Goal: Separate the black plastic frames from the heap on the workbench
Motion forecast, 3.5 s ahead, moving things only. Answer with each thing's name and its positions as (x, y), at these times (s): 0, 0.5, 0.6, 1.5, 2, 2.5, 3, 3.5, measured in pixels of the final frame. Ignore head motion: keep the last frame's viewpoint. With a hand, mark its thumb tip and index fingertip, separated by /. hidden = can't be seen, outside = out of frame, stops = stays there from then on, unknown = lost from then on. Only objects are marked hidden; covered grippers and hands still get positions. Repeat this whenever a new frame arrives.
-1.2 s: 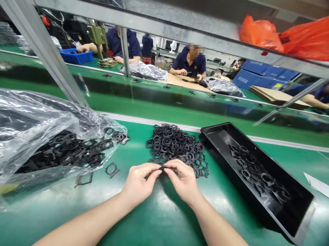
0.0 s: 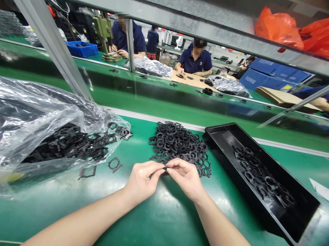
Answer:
left hand: (162, 169)/(168, 170) (162, 170)/(168, 170) (162, 169)/(168, 169) (164, 170)/(169, 167) (162, 165)/(164, 159) (163, 169)/(170, 161) (162, 162)/(162, 158) (163, 167)/(164, 163)

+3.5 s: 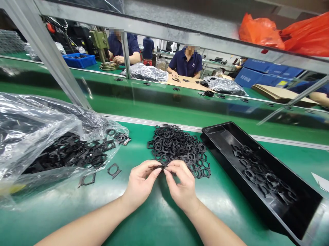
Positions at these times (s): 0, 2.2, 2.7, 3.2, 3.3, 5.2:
black plastic frame with ring: (162, 167) (165, 169) (165, 169) (163, 171) (164, 170) (170, 179)

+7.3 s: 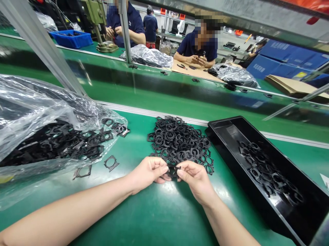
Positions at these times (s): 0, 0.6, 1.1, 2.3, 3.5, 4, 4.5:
black plastic frame with ring: (173, 173) (170, 171) (172, 171) (170, 172) (167, 178) (174, 176) (180, 174)
left hand: (174, 168)/(166, 173) (170, 167)/(165, 170) (171, 168)/(167, 170) (173, 168)/(167, 166) (175, 177)/(174, 179) unknown
right hand: (177, 171)/(176, 171) (175, 172)/(174, 172) (176, 172)/(177, 172) (174, 173)/(171, 170) (176, 180)/(170, 179) unknown

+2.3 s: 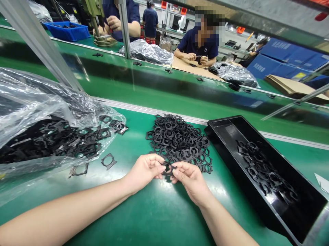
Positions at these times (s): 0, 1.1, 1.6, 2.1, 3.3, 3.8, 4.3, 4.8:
black plastic frame with ring: (169, 171) (166, 177) (172, 175) (179, 173) hidden hidden hidden hidden
black plastic frame: (108, 161) hidden hidden hidden hidden (123, 162) (156, 175) (149, 183)
black ring gasket: hidden hidden hidden hidden hidden (165, 162) (161, 166) (152, 179)
left hand: (172, 167)/(166, 165) (174, 176)/(173, 178) unknown
right hand: (173, 172)/(170, 169) (175, 179)/(169, 178) unknown

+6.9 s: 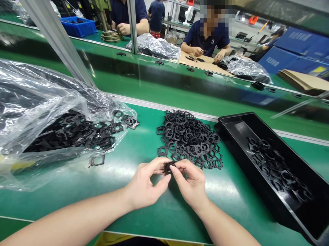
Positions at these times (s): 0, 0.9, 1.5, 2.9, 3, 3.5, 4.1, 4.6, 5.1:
left hand: (168, 175)/(172, 163) (164, 173)/(174, 168) (162, 168)/(168, 174) (164, 167)/(169, 163) (164, 167)/(169, 162) (164, 169)/(169, 163) (169, 173)/(175, 166) (168, 162)/(168, 159) (168, 165)/(169, 162)

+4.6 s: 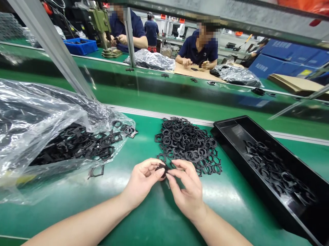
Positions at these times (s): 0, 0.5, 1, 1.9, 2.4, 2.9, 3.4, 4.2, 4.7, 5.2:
black plastic frame: (162, 171) (164, 171) (164, 172) (165, 177) (168, 176) (172, 174) (168, 173) (166, 177) (167, 173) (167, 177)
black ring gasket: (163, 171) (164, 171) (165, 172) (165, 177) (169, 176) (172, 174) (168, 173) (166, 177) (167, 173) (167, 177)
right hand: (171, 177)/(168, 174) (172, 176)/(168, 175) (174, 176)/(169, 175) (168, 178)/(162, 186) unknown

